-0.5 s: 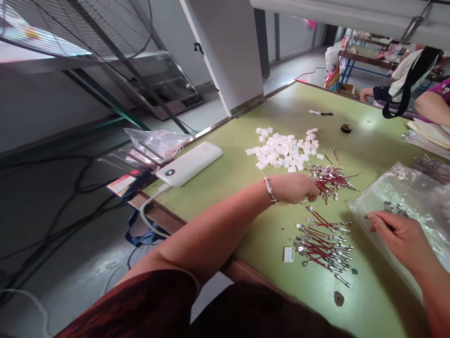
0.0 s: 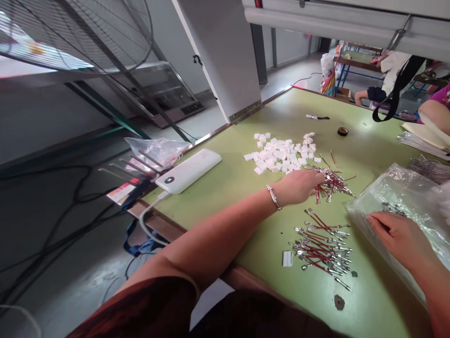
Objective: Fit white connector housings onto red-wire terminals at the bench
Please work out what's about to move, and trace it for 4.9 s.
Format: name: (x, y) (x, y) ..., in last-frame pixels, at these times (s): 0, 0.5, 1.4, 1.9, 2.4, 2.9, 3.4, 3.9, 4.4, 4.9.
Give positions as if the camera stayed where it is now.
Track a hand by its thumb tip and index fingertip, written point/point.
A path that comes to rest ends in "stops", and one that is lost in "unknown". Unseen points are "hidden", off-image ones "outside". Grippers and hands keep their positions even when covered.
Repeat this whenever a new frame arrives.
red wire with metal terminals: hidden hidden (336, 196) (341, 190) (345, 202) (349, 213) (327, 225) (325, 228) hidden hidden
red wire with metal terminals: hidden hidden hidden hidden hidden hidden (340, 189) (343, 201) (345, 209) (338, 218)
right hand: (369, 220)/(368, 225) (393, 212)/(390, 215) (392, 214)/(391, 217) (385, 215)/(384, 218) (358, 214)/(354, 205) (354, 220)/(352, 225) (344, 226)/(338, 228) (380, 205)/(380, 211) (355, 215)/(346, 214) (365, 209)/(359, 207)

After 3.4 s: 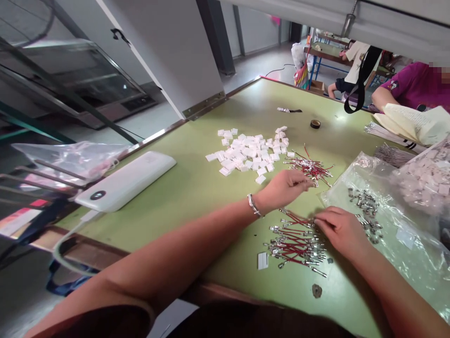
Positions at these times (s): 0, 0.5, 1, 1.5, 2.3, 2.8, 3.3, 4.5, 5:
bunch of red wires with metal terminals: (297, 244) (297, 244) (297, 244) (297, 244) (297, 244) (297, 244) (297, 244) (312, 200) (305, 195)
red wire with metal terminals: (311, 182) (316, 193) (319, 201) (313, 211) hidden hidden hidden hidden hidden
red wire with metal terminals: hidden hidden hidden hidden (319, 200) (320, 212) (320, 212) hidden hidden
left hand: (315, 187)/(309, 197) (317, 194)/(319, 203) (319, 203)/(318, 209) (313, 212)/(306, 216) (318, 202)/(313, 213) (308, 213)/(307, 215) (313, 214)/(310, 217) (311, 209)/(322, 190) (294, 189)/(300, 182)
right hand: (318, 218)/(313, 220) (352, 192)/(352, 198) (327, 205)/(320, 206) (337, 198)/(333, 197) (326, 205)/(322, 205) (324, 213)/(325, 222) (324, 212)/(323, 221) (335, 204)/(331, 204) (333, 208)/(330, 208)

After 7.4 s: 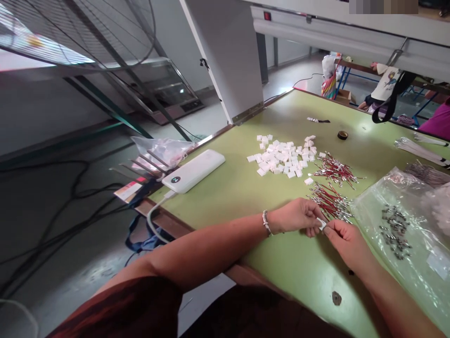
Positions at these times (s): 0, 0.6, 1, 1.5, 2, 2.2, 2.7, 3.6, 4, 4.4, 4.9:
white connector housing: (321, 224) (300, 238) stops
white connector housing: (309, 181) (308, 182) (307, 182) (312, 195) (313, 202) (315, 203) (314, 202) (293, 251) stops
white connector housing: hidden hidden hidden hidden hidden hidden hidden hidden (300, 178) (309, 193) (311, 196)
red wire with metal terminals: (329, 229) (323, 251) stops
red wire with metal terminals: hidden hidden (336, 187) (325, 203) (329, 207) (326, 208) (325, 210) (316, 261) stops
red wire with metal terminals: hidden hidden hidden hidden hidden hidden hidden hidden (326, 180) (319, 197) (319, 201)
left hand: (328, 227)/(325, 224) (314, 185)/(313, 186) (309, 186)/(311, 182) (317, 198)/(317, 193) (317, 202)/(318, 201) (318, 202)/(318, 201) (317, 203)/(318, 202) (295, 178)/(303, 180) (300, 179)/(303, 178) (312, 186)/(310, 190) (314, 190)/(313, 192)
right hand: (324, 226)/(327, 238) (337, 214)/(334, 218) (338, 188)/(337, 191) (326, 205)/(325, 211) (330, 207)/(327, 213) (329, 209)/(325, 213) (328, 211)/(323, 213) (329, 201)/(326, 205) (333, 184)/(332, 186) (326, 204)/(325, 208) (327, 205)/(325, 209)

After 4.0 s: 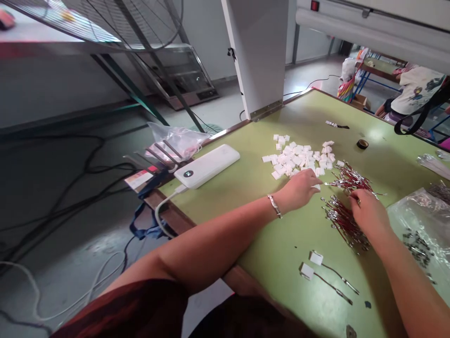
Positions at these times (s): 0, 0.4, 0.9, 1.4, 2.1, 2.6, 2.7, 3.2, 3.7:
white connector housing: (316, 187) (327, 206) (329, 210) (330, 212) (330, 227) (306, 247) stops
white connector housing: hidden hidden hidden (303, 190) (303, 190) (305, 193) (304, 192) (326, 202) (327, 207)
red wire with metal terminals: (348, 194) (346, 218) (345, 221) (348, 222) (341, 230) (330, 255) stops
left hand: (318, 189)/(321, 188) (333, 200)/(331, 204) (336, 205)/(333, 207) (338, 207)/(333, 210) (343, 229)/(333, 228) (304, 195)/(304, 191) (305, 197)/(304, 192) (329, 201)/(331, 201) (333, 204)/(336, 206)
right hand: (352, 198)/(350, 200) (348, 222)/(345, 226) (348, 224)/(345, 227) (351, 224)/(349, 229) (342, 233)/(338, 239) (336, 240)/(335, 244) (346, 228)/(344, 231) (347, 220)/(346, 221) (342, 225)/(339, 229)

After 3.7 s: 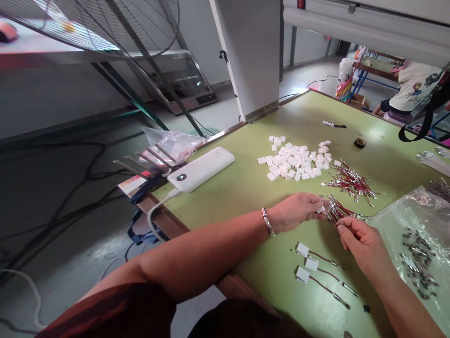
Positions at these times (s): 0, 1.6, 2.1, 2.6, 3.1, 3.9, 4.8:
white connector housing: (321, 208) (307, 246) (305, 262) stops
white connector housing: hidden hidden (283, 172) (326, 209) (344, 219) (333, 214) (328, 210)
white connector housing: hidden hidden hidden hidden (314, 203) hidden (308, 215)
red wire with metal terminals: (337, 223) (317, 255) (326, 284) stops
red wire with metal terminals: hidden hidden hidden (339, 218) (352, 236) (330, 230) (337, 226)
right hand: (339, 226)/(336, 231) (317, 256)/(317, 265) (338, 221)/(337, 224) (340, 220)/(339, 228) (345, 214)/(344, 221) (329, 216)/(328, 218) (337, 225)/(333, 235)

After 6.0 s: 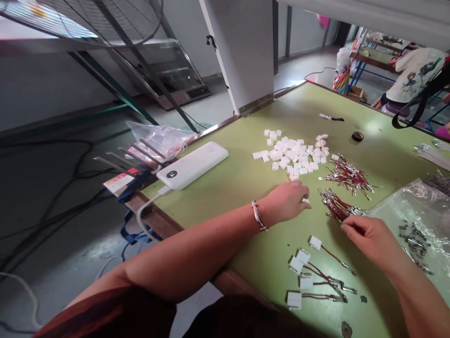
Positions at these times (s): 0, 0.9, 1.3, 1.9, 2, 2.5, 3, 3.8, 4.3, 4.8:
white connector housing: (305, 201) (306, 191) (316, 201) (318, 200) (318, 201) (322, 205) (325, 208) (312, 243) (316, 238) (316, 238)
white connector housing: hidden hidden hidden hidden hidden hidden hidden hidden (299, 176) (318, 199)
red wire with metal terminals: hidden (330, 221) (336, 213) (337, 217) (336, 219) (331, 221) (337, 222) (325, 249) (337, 251) (337, 251)
left hand: (310, 207)/(306, 201) (312, 185)/(315, 184) (321, 204)/(327, 196) (324, 203)/(331, 195) (325, 201)/(330, 200) (327, 202)/(326, 202) (327, 212)/(333, 210) (308, 187)/(306, 180) (298, 179)/(301, 180) (321, 195)/(321, 197)
right hand: (340, 228)/(340, 236) (337, 225)/(338, 229) (339, 216)/(338, 221) (338, 218)/(337, 226) (336, 219)/(336, 232) (329, 221)/(330, 236) (335, 220)/(338, 233) (323, 240)/(328, 256) (342, 214)/(339, 216) (338, 219)/(340, 222)

